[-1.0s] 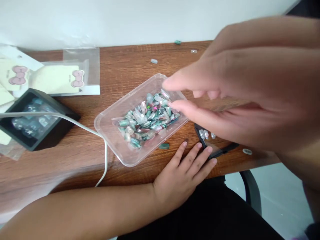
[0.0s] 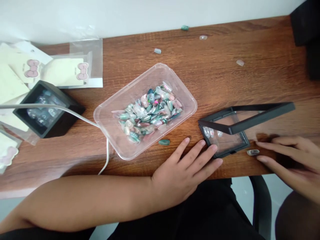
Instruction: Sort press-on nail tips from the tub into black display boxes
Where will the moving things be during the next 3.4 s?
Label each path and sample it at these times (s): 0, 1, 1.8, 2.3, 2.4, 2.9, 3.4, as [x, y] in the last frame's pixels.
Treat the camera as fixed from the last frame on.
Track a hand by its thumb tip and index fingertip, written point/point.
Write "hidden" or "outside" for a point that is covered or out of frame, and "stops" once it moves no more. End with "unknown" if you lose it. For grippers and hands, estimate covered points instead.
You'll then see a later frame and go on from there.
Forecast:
clear oval decorated nail tip: [253, 153] [247, 152] [235, 114] [224, 124] [224, 124] [224, 124] [222, 125]
left hand: [197, 177]/[221, 161] [197, 177]/[220, 161] [200, 178]/[219, 161] [202, 180]/[219, 154] [204, 180]/[215, 150] [206, 181]/[218, 153] [203, 180]/[219, 155]
right hand: [257, 155]/[264, 143] [250, 153]/[252, 153] [241, 129]/[242, 131] [239, 130]/[240, 127] [239, 130]/[239, 128] [239, 128]/[238, 125] [235, 137]/[235, 136]

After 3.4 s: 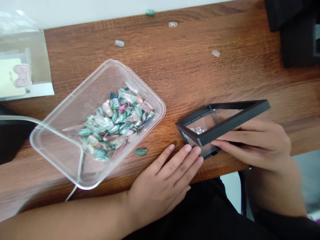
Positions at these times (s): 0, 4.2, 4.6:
left hand: [189, 186]/[201, 159] [189, 185]/[205, 167] [188, 184]/[203, 164]

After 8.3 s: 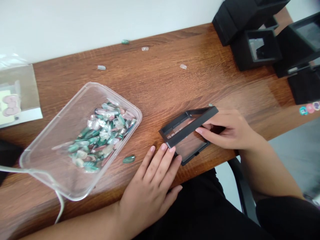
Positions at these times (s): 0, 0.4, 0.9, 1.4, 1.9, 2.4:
right hand: [199, 129]/[195, 133] [195, 130]/[200, 132] [193, 132]/[194, 128] [194, 130]/[209, 131] [199, 129]/[197, 131] [198, 127]/[194, 134]

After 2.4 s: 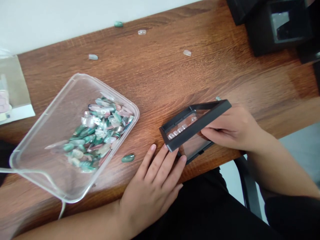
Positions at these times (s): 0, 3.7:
left hand: [182, 185]/[185, 158] [193, 187]/[186, 152]

